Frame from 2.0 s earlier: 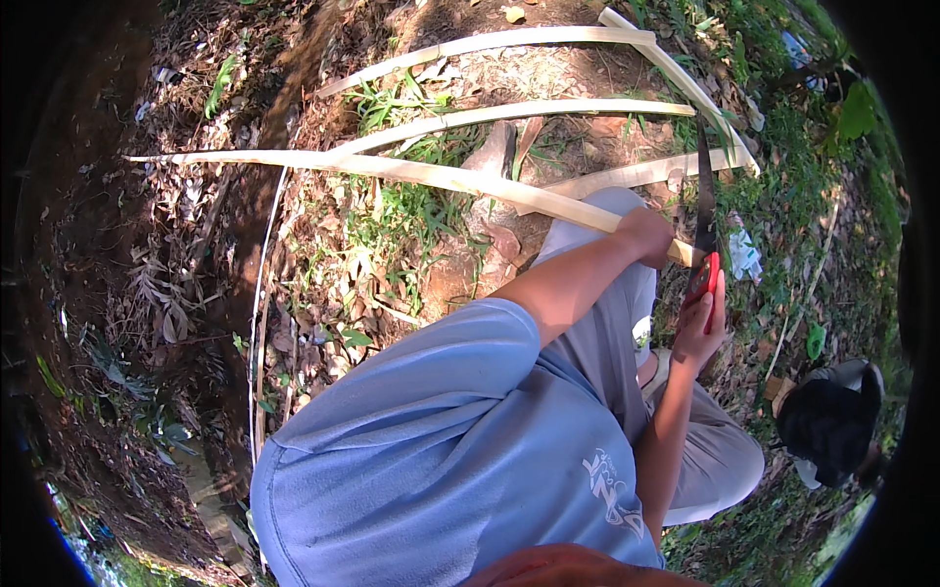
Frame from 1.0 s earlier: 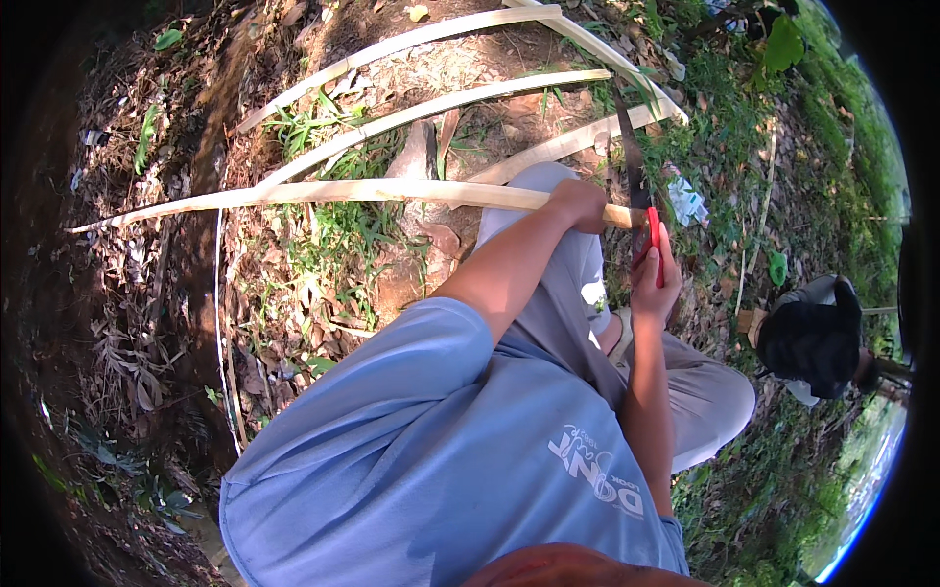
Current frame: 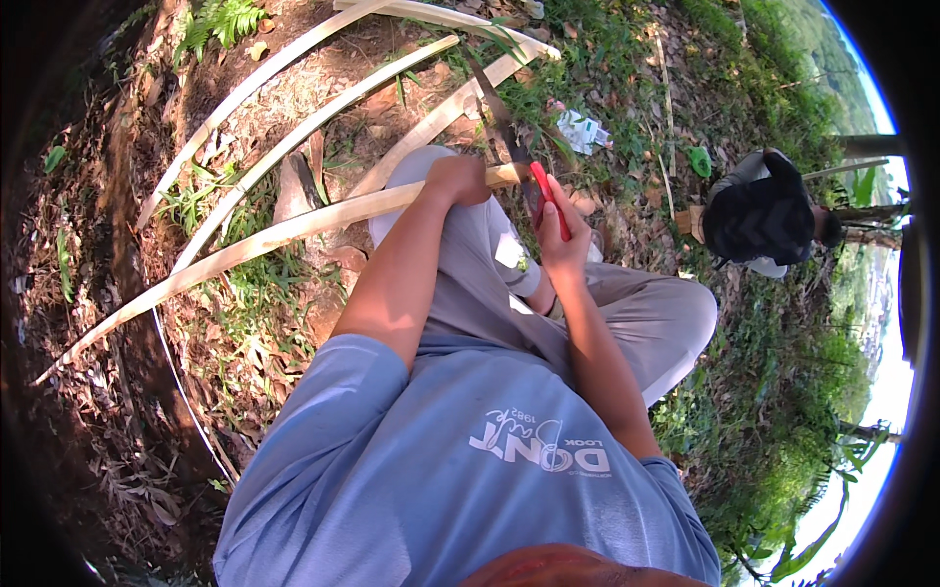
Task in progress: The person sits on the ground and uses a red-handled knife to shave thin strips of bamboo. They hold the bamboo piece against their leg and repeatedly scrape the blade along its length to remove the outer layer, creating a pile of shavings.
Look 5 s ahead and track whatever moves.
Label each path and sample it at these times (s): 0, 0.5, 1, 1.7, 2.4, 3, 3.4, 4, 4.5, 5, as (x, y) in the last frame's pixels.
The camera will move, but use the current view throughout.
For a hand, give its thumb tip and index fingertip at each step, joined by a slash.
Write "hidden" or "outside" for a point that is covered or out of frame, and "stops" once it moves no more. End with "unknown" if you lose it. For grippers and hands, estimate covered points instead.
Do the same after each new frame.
red-handled pruning saw: (519, 150) (566, 247) (503, 137) (559, 248) (558, 246) (547, 212) (559, 206) (537, 117) (508, 119) (530, 166)
long tapered bamboo strip: (267, 241) (276, 240) (268, 241) (277, 241) (275, 237) (264, 234) (270, 230) (271, 235) (260, 231) (264, 221)
left hand: (477, 192)/(473, 184) (478, 190)/(474, 181) (478, 189)/(475, 179) (480, 187)/(475, 179) (481, 186)/(475, 179) (472, 172)/(463, 177) (483, 182)/(474, 172) (477, 175)/(474, 166) (474, 168)/(475, 165) (482, 167)/(474, 169)
right hand: (549, 211)/(552, 185) (608, 324)/(608, 293) (532, 185)/(535, 159) (595, 318)/(598, 286) (587, 314)/(591, 282) (568, 258)/(572, 230) (596, 261)/(596, 235) (557, 185)/(572, 153) (539, 160)/(538, 140) (561, 221)/(564, 196)

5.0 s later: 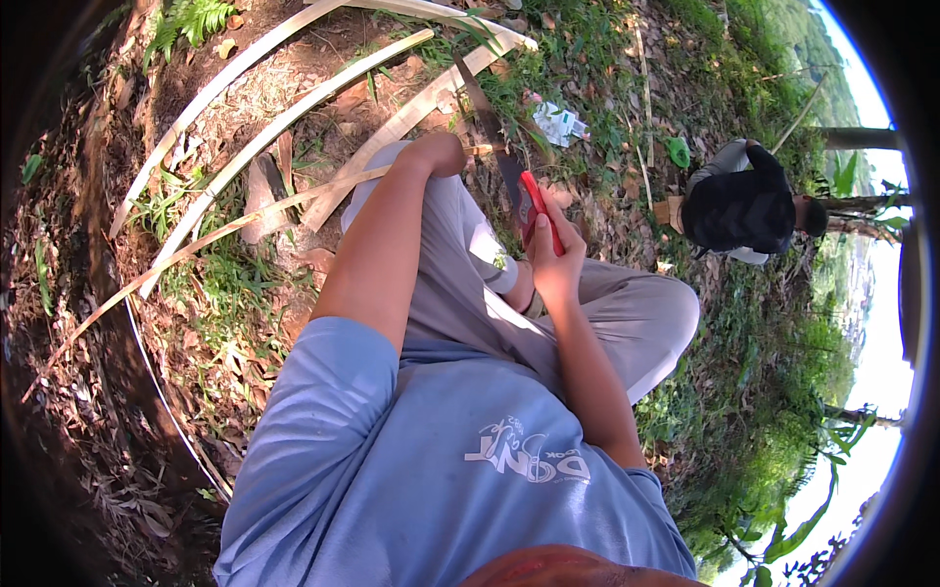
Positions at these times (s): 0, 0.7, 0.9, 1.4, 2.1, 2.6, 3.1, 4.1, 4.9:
red-handled pruning saw: (507, 161) (564, 228) (588, 173) (505, 139) (500, 125) (491, 120) (548, 230) (557, 245) (539, 247)
long tapered bamboo strip: (235, 225) (241, 240) (241, 239) (242, 241) (243, 240) (240, 239) (255, 234) (249, 237) (244, 241)
left hand: (457, 162)/(449, 164) (459, 160)/(449, 158) (449, 161)/(447, 155) (467, 180)/(456, 161) (460, 169)/(459, 160) (460, 164)/(460, 158) (460, 167)/(458, 162) stops
right hand: (540, 219)/(543, 192) (609, 308)/(611, 274) (617, 264)/(622, 227) (522, 197)/(533, 168) (524, 163)/(528, 141) (519, 164)/(519, 144) (596, 296)/(593, 266) (606, 318)/(604, 287) (573, 314)/(576, 282)

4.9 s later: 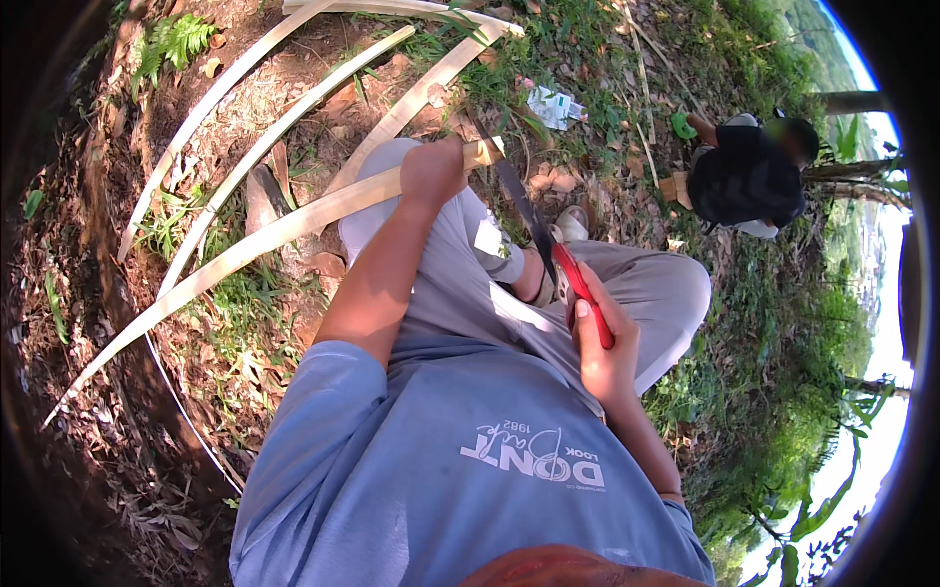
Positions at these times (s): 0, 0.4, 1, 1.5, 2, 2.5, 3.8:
red-handled pruning saw: (539, 232) (536, 219) (536, 193) (483, 120) (543, 234) (491, 139) (556, 237)
right hand: (578, 299)/(580, 266) (591, 268)/(581, 241) (567, 235)/(566, 213) (504, 167)/(508, 144) (579, 308)/(584, 277) (527, 194)/(528, 172) (601, 299)/(597, 267)

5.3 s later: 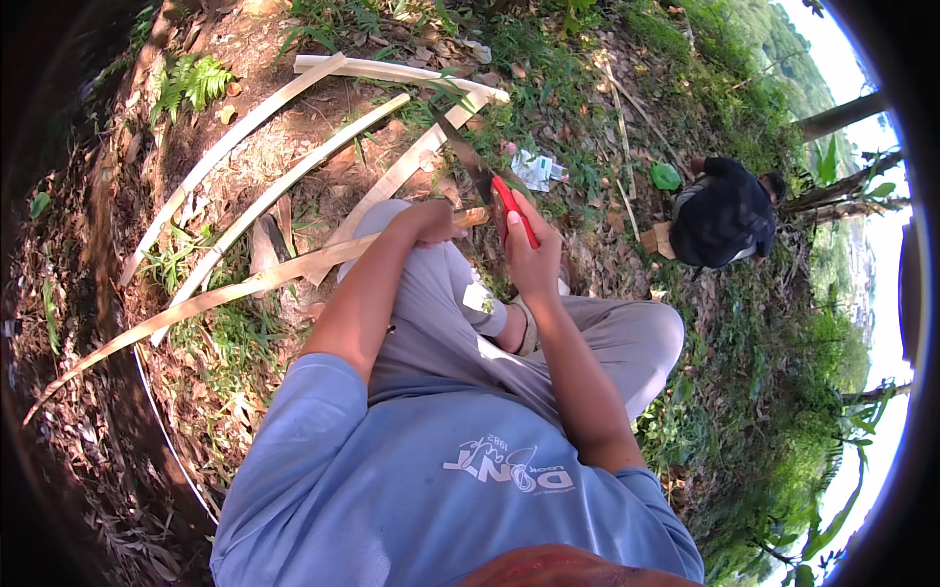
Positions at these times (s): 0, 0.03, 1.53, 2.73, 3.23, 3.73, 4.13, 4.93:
red-handled pruning saw: (482, 175) (479, 173) (489, 237) (518, 282) (508, 253) (459, 181) (496, 255) (468, 189)
left hand: (462, 234)/(437, 238) (463, 234)/(438, 238) (464, 233)/(441, 236) (445, 223)/(436, 213) (442, 222)/(436, 213) stops
right hand: (510, 218)/(511, 197) (507, 214)/(508, 194) (517, 291)/(521, 265) (563, 360)/(560, 323) (547, 302)/(546, 277) (479, 220)/(483, 197) (527, 310)/(529, 286) (498, 232)/(498, 212)

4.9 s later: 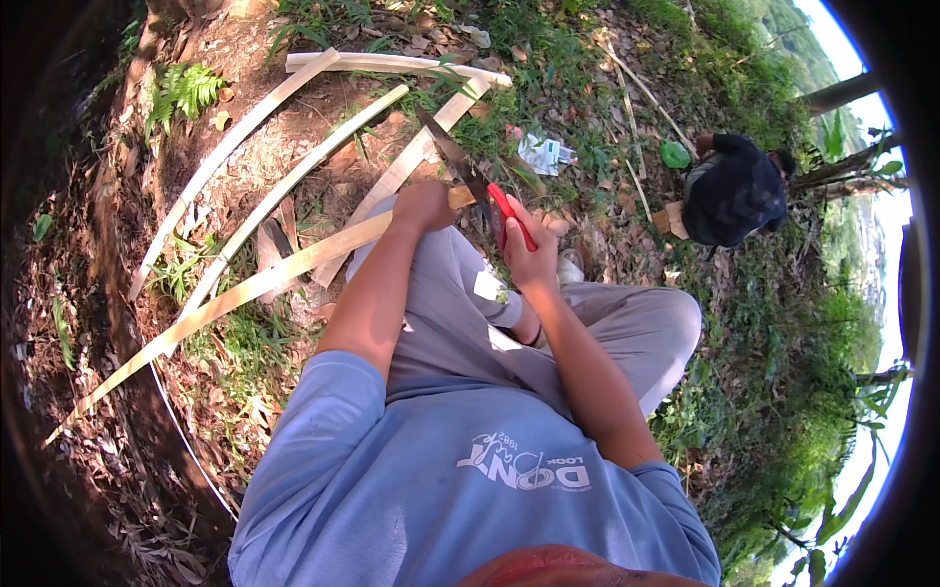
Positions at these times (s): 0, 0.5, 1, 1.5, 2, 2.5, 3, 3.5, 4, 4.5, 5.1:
red-handled pruning saw: (476, 182) (534, 287) (466, 180) (503, 235) (522, 266) (506, 234) (564, 260) (492, 212) (534, 287) (473, 175) (680, 287)
long tapered bamboo strip: (248, 289) (255, 293) (248, 291) (254, 294) (253, 297) (251, 303) (249, 306) (245, 307) (255, 298) (239, 299) (243, 263)
left hand: (446, 211)/(442, 205) (447, 215)/(443, 210) (445, 217)/(441, 209) (447, 215)/(444, 207) (447, 214)/(438, 208) (444, 205)/(435, 203) (443, 205)/(433, 205) (449, 221)/(441, 216) (449, 218)/(441, 216) (446, 210)/(443, 201) (453, 174)/(437, 168)
right hand: (509, 225)/(508, 204) (579, 355)/(581, 326) (496, 224)/(497, 203) (544, 287)/(543, 260) (563, 326)/(563, 294) (535, 285)/(538, 257) (602, 342)/(603, 310) (521, 258)/(523, 230) (576, 353)/(579, 321) (500, 213)/(502, 190) (702, 368)/(711, 337)

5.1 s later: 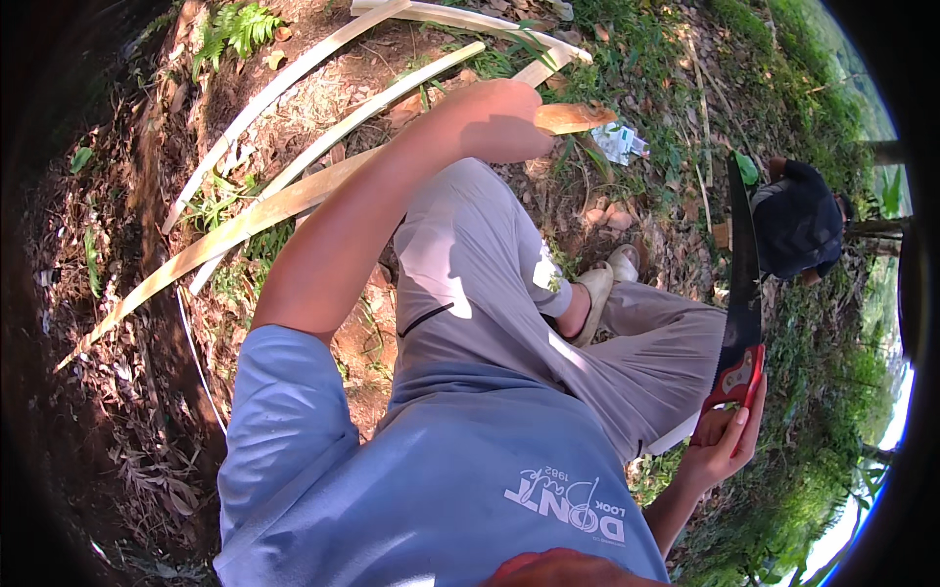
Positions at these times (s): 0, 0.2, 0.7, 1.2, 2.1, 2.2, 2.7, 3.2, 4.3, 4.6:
red-handled pruning saw: (743, 316) (752, 324) (729, 325) (723, 323) (707, 308) (699, 309) (675, 274) (598, 189) (599, 235) (559, 154)
long tapered bamboo strip: (279, 207) (272, 215) (318, 273) (368, 278) (368, 278) (368, 278) (339, 270) (310, 226) (314, 240) (312, 234)
left hand: (530, 142)/(512, 132) (538, 151)/(511, 144) (547, 239)/(520, 193) (611, 200)/(611, 157) (510, 191)/(498, 176) (483, 171)/(471, 141) (528, 228)/(514, 214) (510, 175)/(495, 160) (518, 195)/(510, 189) (519, 194)/(510, 188)
right hand: (746, 409)/(761, 377) (759, 421)/(773, 393) (738, 418)/(754, 390) (729, 411)/(742, 382) (704, 401)/(722, 370) (694, 398)/(712, 366) (673, 371)/(693, 334) (616, 269)/(628, 235) (632, 296)/(633, 267) (590, 211)/(593, 188)

